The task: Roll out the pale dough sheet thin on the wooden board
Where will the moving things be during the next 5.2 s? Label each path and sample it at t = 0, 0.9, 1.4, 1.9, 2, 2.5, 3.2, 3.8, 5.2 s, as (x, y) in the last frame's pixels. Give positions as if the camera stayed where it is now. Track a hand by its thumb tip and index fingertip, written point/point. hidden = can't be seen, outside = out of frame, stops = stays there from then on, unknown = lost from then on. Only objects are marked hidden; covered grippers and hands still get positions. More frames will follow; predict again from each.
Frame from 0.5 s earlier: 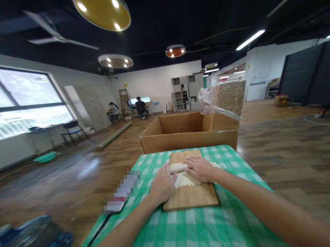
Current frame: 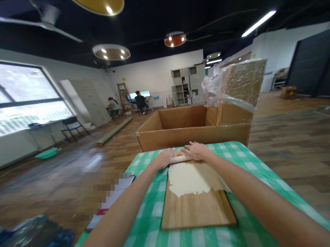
wooden rolling pin: (179, 158) (185, 171) (184, 157) (186, 170) (187, 174) (188, 159) (187, 167) (188, 165) (219, 137)
pale dough sheet: (194, 178) (194, 178) (194, 178) (194, 178) (194, 178) (194, 178) (194, 178) (194, 178) (202, 179)
left hand: (172, 154)/(175, 151) (182, 181)/(175, 166) (180, 153)/(181, 149) (182, 176)/(178, 165) (182, 186)/(177, 170) (181, 158)/(182, 153) (183, 166)/(181, 160) (184, 164)/(183, 158) (180, 176)/(167, 175)
right hand: (181, 151)/(185, 148) (191, 184)/(193, 164) (187, 152)/(187, 148) (189, 179)/(195, 160) (191, 195)/(197, 168) (191, 156)/(189, 152) (189, 167)/(193, 155) (189, 164)/(191, 156) (224, 145)/(225, 149)

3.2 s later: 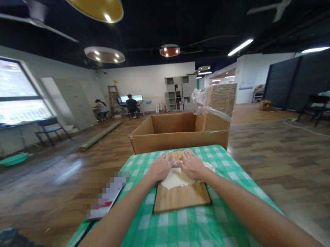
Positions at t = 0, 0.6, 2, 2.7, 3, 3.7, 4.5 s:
wooden rolling pin: (176, 164) (177, 163) (202, 140) (204, 143) (203, 144) (183, 159) (180, 158)
pale dough sheet: (180, 177) (180, 177) (187, 174) (189, 173) (188, 173) (172, 173) (172, 173)
left hand: (173, 163)/(172, 159) (174, 162)/(173, 158) (170, 171)/(159, 170) (174, 171)/(165, 168) (169, 168)/(165, 162) (150, 163)/(148, 160) (174, 153)/(174, 152)
right hand: (178, 163)/(181, 155) (177, 161)/(180, 156) (205, 146)/(206, 149) (209, 150)/(211, 152) (208, 151)/(210, 153) (191, 165)/(193, 165) (183, 155)/(183, 149)

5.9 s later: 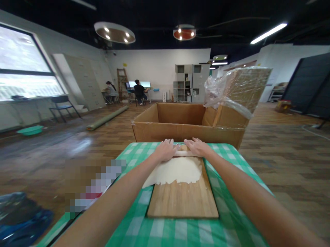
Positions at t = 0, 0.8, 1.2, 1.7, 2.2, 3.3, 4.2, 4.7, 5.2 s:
wooden rolling pin: (181, 154) (184, 163) (183, 152) (179, 150) (199, 147) (191, 155) (181, 147) (181, 154) (181, 154)
pale dough sheet: (174, 171) (174, 171) (174, 171) (174, 171) (168, 172) (176, 186) stops
left hand: (178, 149)/(177, 146) (182, 170)/(175, 156) (179, 149)/(180, 144) (156, 151)/(160, 148) (160, 167)/(156, 161) (174, 187)/(171, 177) (176, 144)/(178, 142) (177, 156)/(174, 150) (174, 153)/(173, 151)
right hand: (187, 147)/(184, 142) (189, 169)/(193, 156) (189, 148)/(186, 143) (188, 155)/(188, 152) (203, 160)/(206, 161) (199, 165)/(202, 166) (186, 142)/(187, 141) (188, 155)/(188, 148) (186, 154)/(187, 146)

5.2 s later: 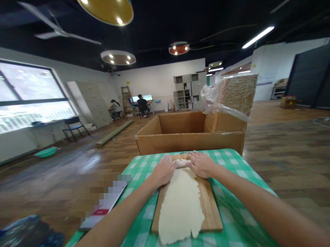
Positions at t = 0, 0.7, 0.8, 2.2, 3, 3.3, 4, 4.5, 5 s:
wooden rolling pin: (183, 163) (181, 161) (183, 163) (185, 165) (186, 157) (185, 161) (191, 164) (193, 159) (183, 179)
left hand: (175, 164)/(174, 161) (176, 160)/(177, 154) (177, 163)/(176, 156) (177, 166)/(179, 163) (181, 152)/(184, 150) (181, 157)/(182, 154) (187, 159)/(188, 156) (190, 154)/(191, 153) (178, 173)/(182, 163)
right hand: (187, 164)/(188, 155) (185, 160)/(189, 156) (186, 166)/(190, 158) (186, 173)/(192, 159) (192, 154)/(192, 151) (191, 160)/(192, 153) (197, 162)/(199, 158) (199, 157)/(199, 155) (182, 193)/(191, 175)

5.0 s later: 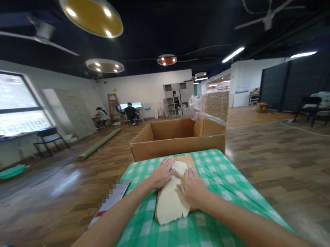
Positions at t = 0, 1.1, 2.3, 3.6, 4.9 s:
wooden rolling pin: (178, 174) (182, 167) (183, 163) (179, 168) (182, 169)
left hand: (174, 170)/(176, 162) (179, 165)/(180, 160) (180, 159)/(181, 156) (171, 163)/(174, 162) (176, 167)/(177, 161)
right hand: (178, 183)/(185, 170) (181, 177)/(184, 166) (188, 164)/(188, 162) (188, 172)/(188, 167) (187, 175)/(189, 166)

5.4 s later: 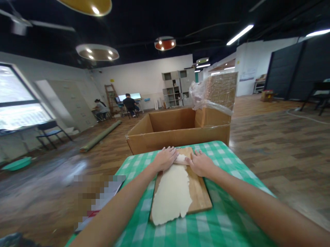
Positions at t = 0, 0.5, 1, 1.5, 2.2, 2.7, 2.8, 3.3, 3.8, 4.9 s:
wooden rolling pin: (183, 160) (188, 154) (181, 159) (172, 171) (169, 183) (195, 155) (200, 148) (201, 146) (199, 150) (178, 172)
pale dough sheet: (173, 189) (173, 189) (173, 189) (173, 189) (173, 189) (173, 189) (173, 189) (171, 188) (172, 171) (169, 188)
left hand: (177, 156)/(178, 153) (180, 147)/(181, 146) (174, 156)/(176, 152) (164, 176)/(162, 162) (156, 167)/(159, 166) (180, 160)/(180, 152) (181, 163)/(183, 154) (181, 163)/(181, 157) (165, 159)/(160, 159) (168, 170)/(170, 166)
right hand: (188, 161)/(189, 156) (195, 148)/(193, 147) (186, 163)/(188, 156) (177, 194)/(182, 171) (182, 190)/(183, 186) (211, 163)/(212, 164) (213, 159)/(215, 160) (212, 157)/(214, 159) (211, 161)/(213, 162) (190, 176)/(186, 167)

